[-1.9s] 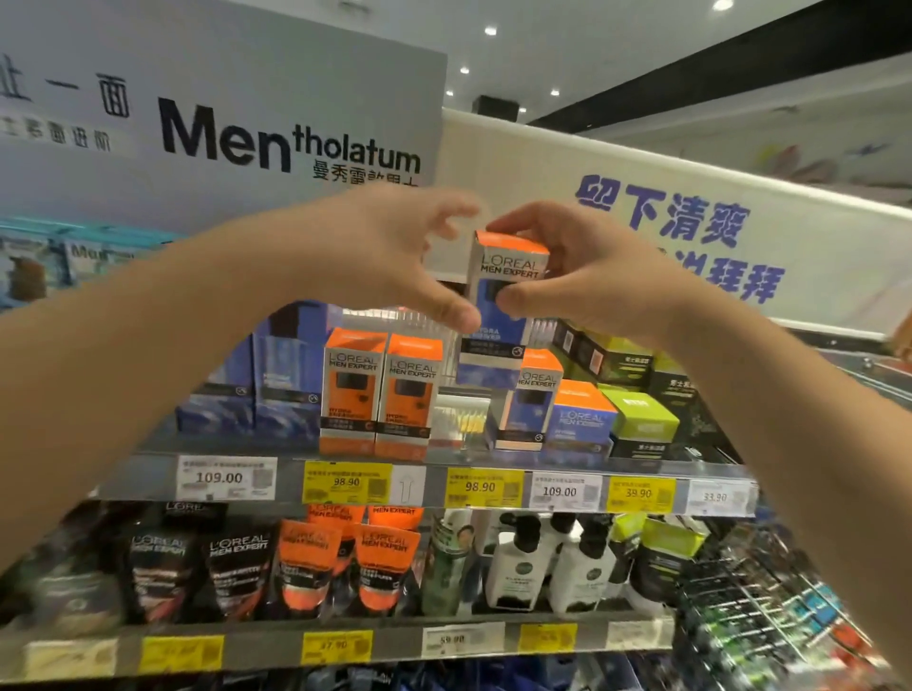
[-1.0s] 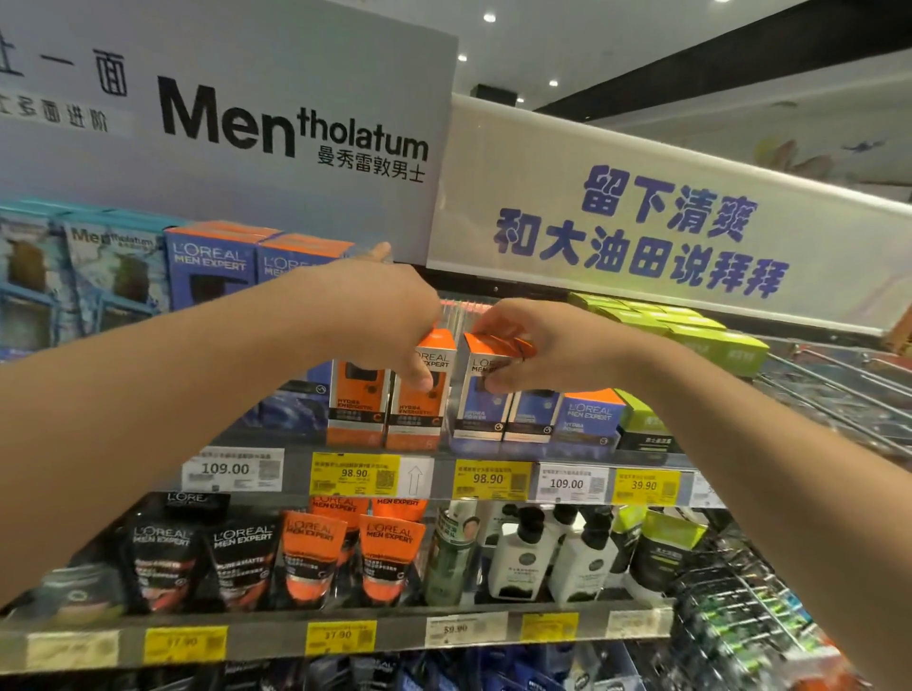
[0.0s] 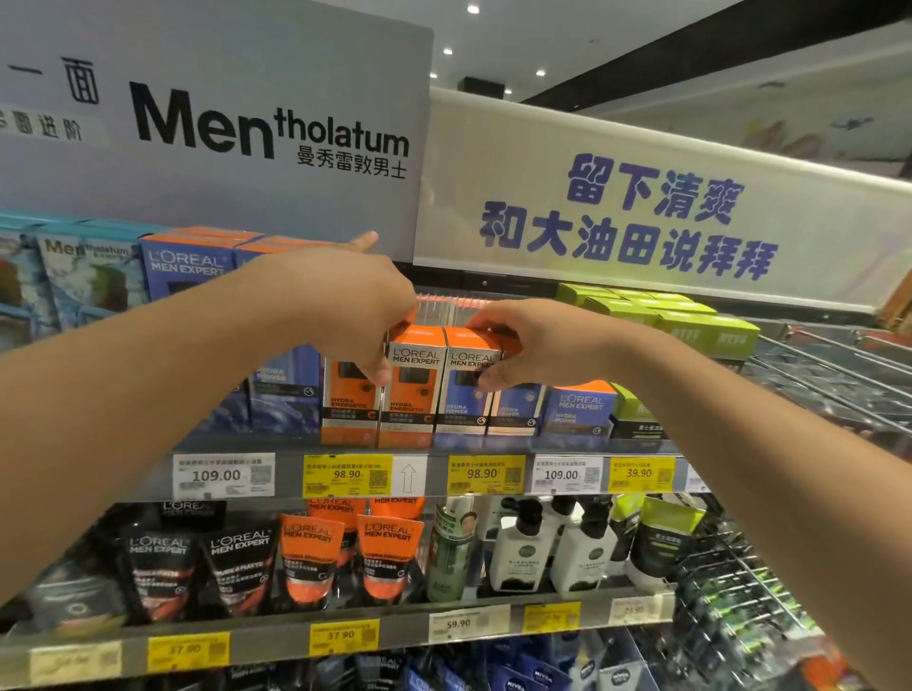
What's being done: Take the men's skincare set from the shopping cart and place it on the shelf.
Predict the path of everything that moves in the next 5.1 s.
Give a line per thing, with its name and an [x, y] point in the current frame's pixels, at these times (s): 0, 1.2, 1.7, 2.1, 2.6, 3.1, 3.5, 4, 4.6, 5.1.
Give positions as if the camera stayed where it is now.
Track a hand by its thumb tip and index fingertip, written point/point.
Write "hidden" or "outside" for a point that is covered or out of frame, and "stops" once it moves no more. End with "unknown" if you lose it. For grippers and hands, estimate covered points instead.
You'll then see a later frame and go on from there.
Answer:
blue L'Oreal Hydra Power cube box: hidden hidden outside outside outside outside outside outside outside [888, 643]
left hand: [400, 375]/[386, 347] outside outside outside outside outside outside outside outside [864, 635]/[800, 588]
right hand: [478, 380]/[461, 336] outside outside outside outside outside outside outside outside [901, 588]/[839, 586]

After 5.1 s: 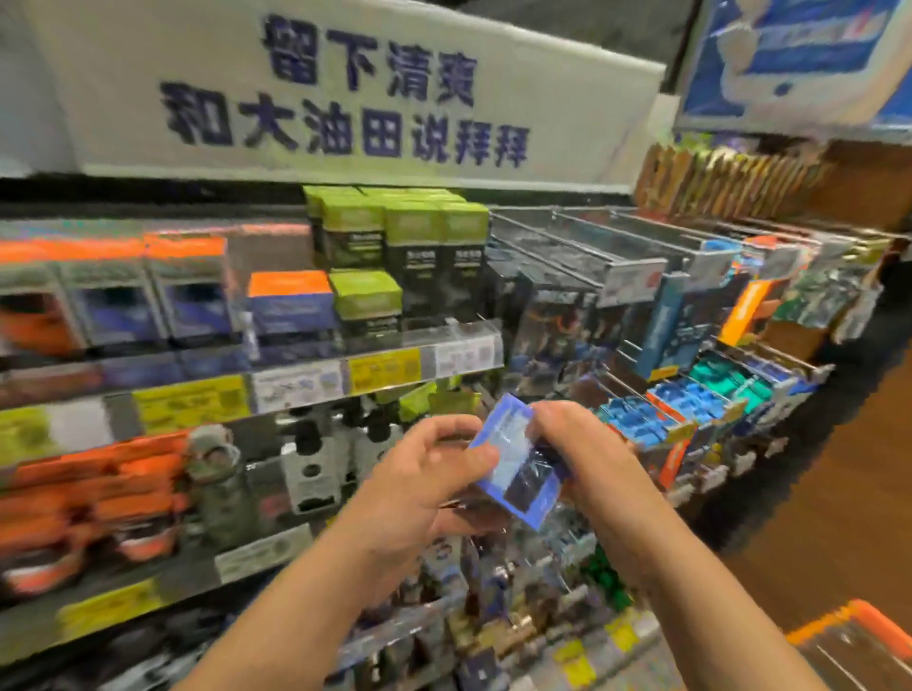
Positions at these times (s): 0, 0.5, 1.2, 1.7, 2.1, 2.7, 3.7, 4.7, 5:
blue L'Oreal Hydra Power cube box: [519, 460] [364, 363] [331, 317] [315, 302] [308, 302] [343, 329] [315, 281] [280, 240] [273, 242]
left hand: [496, 459]/[486, 435] [304, 325]/[384, 360] [286, 306]/[400, 365] [242, 316]/[318, 300] [252, 318]/[319, 295] [311, 354]/[301, 303] [302, 315]/[313, 298] [262, 334]/[286, 322] [260, 333]/[288, 322]
right hand: [529, 412]/[513, 425] [385, 356]/[377, 295] [310, 212]/[337, 278] [342, 231]/[319, 250] [303, 239]/[297, 248] [351, 313]/[329, 267] [288, 270]/[341, 234] [281, 241]/[267, 201] [274, 241]/[258, 203]

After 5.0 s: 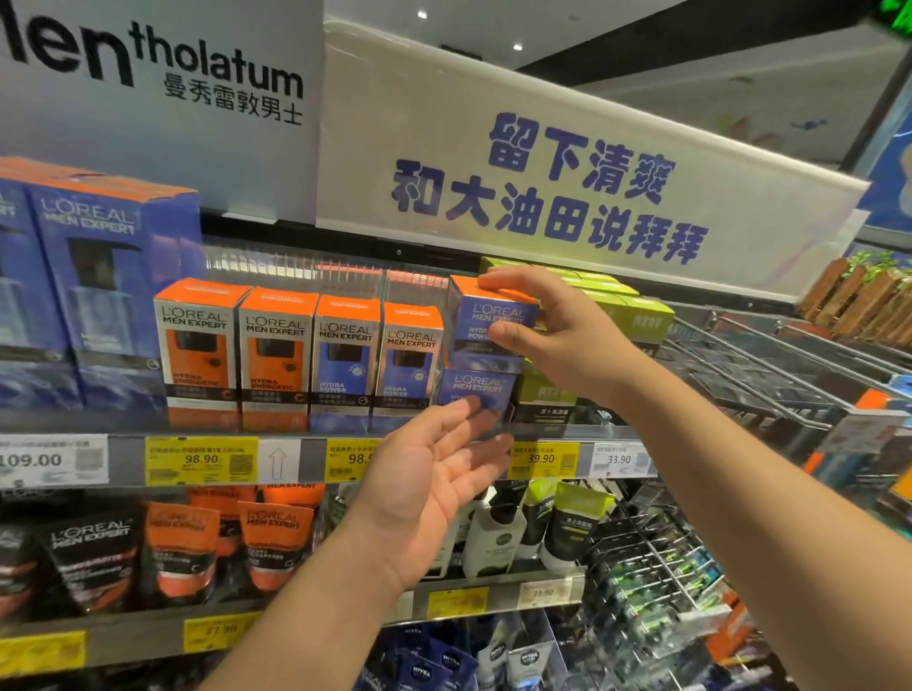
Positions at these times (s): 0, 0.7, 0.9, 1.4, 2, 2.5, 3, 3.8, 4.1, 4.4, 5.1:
short green-and-black cream box: hidden hidden hidden outside outside outside outside outside outside outside [641, 532]
left hand: [464, 412]/[483, 401] [487, 424]/[515, 414] [564, 475]/[592, 467] outside outside outside outside outside outside outside/[764, 639] [617, 548]/[594, 443]
right hand: [490, 323]/[480, 283] [560, 331]/[566, 291] [657, 409]/[652, 377] outside outside outside outside outside outside [816, 687]/[734, 654] [683, 519]/[604, 485]

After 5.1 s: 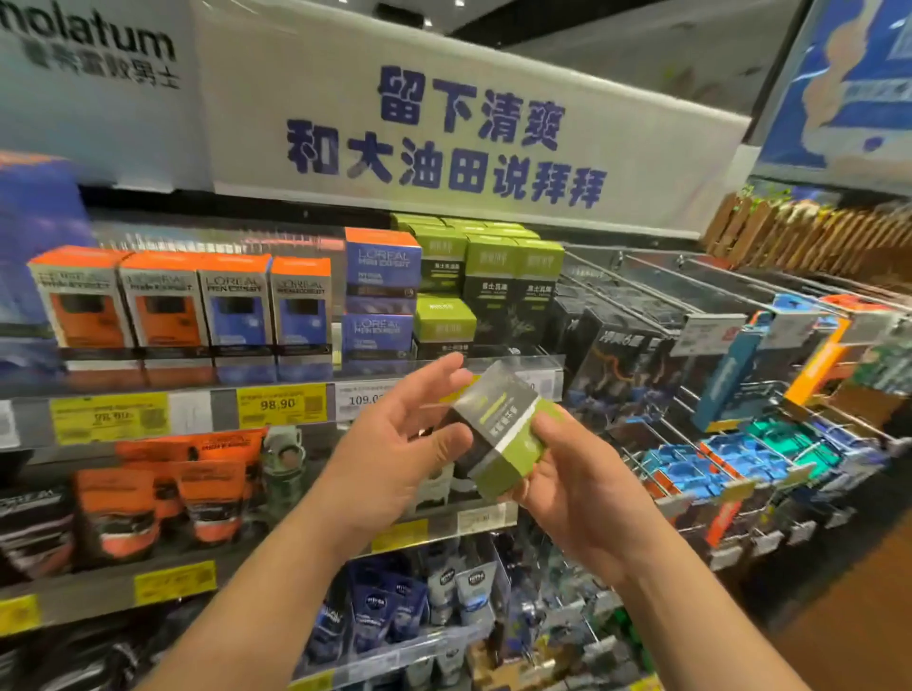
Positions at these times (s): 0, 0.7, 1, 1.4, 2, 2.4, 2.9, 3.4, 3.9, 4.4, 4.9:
short green-and-black cream box: [502, 429] [498, 385] [505, 382] [489, 337] [469, 284] [453, 281] stops
left hand: [470, 439]/[465, 361] [468, 379]/[458, 335] [493, 393]/[470, 371] [487, 370]/[484, 355] [455, 337]/[470, 335] [444, 333]/[463, 343] [438, 320]/[468, 342] [440, 322]/[471, 344] [614, 456]/[646, 498] outside outside
right hand: [522, 409]/[488, 402] [497, 405]/[508, 359] [506, 371]/[515, 324] [494, 335]/[508, 299] [466, 279]/[478, 247] [463, 277]/[458, 237] [460, 323]/[477, 234] [473, 316]/[509, 242] [658, 504]/[654, 468] outside outside

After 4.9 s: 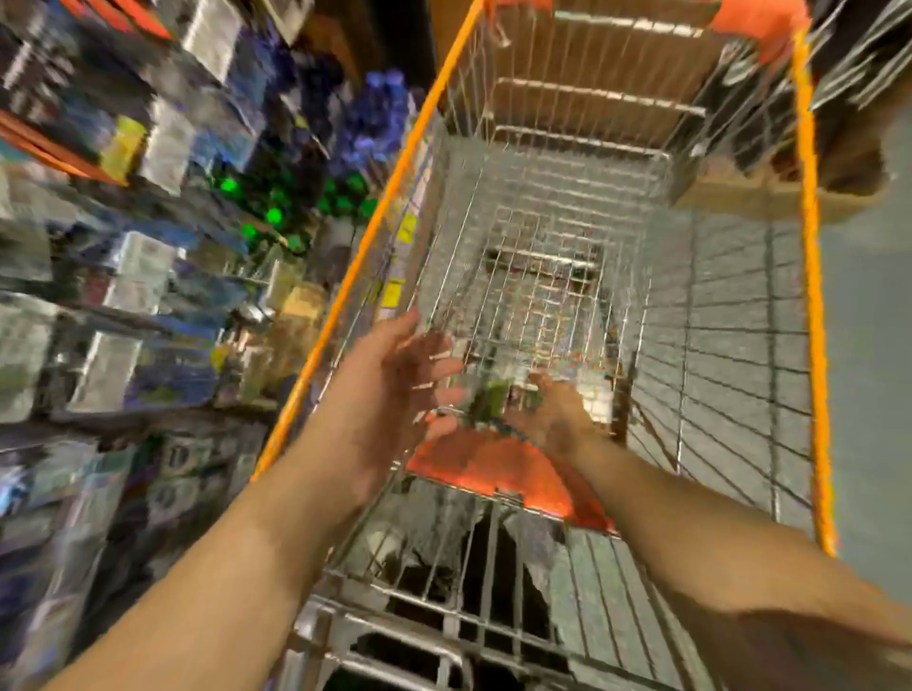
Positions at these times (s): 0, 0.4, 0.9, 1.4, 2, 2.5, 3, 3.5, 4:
tall green-and-black lotion box: [507, 400] [507, 400] [516, 397] [536, 351] hidden hidden hidden hidden hidden
left hand: [423, 317]/[457, 349] [466, 345]/[485, 358] [473, 347]/[492, 357] [414, 315]/[435, 329] unknown
right hand: [503, 416]/[528, 381] [523, 417]/[530, 393] [545, 418]/[547, 398] [538, 363]/[545, 382] outside unknown

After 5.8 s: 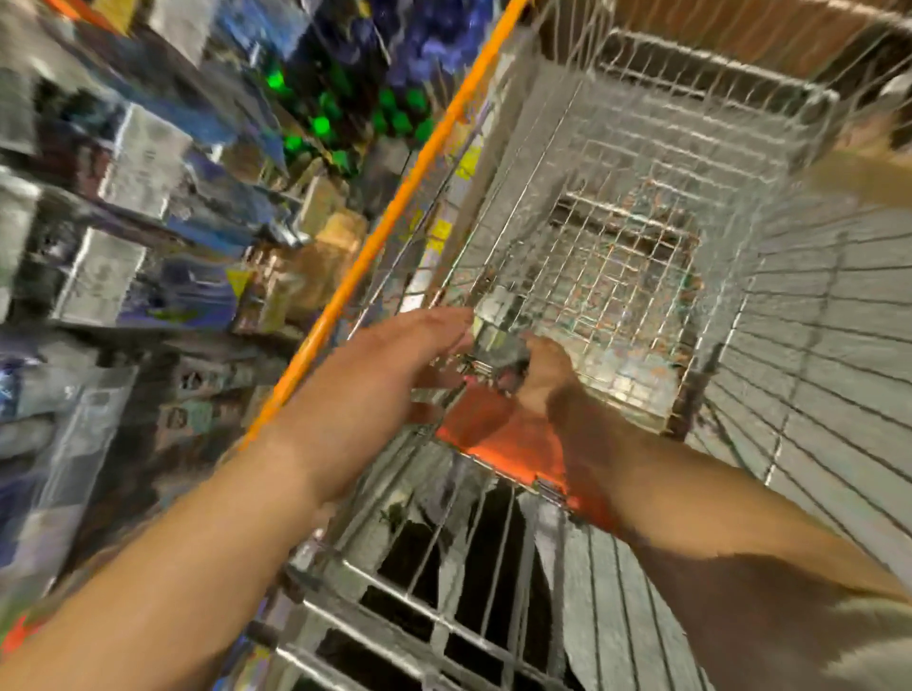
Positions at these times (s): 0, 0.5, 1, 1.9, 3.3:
tall green-and-black lotion box: hidden [491, 336] [543, 294] hidden hidden
left hand: [455, 333]/[484, 331] [478, 347]/[478, 339] [437, 286]/[448, 297] unknown

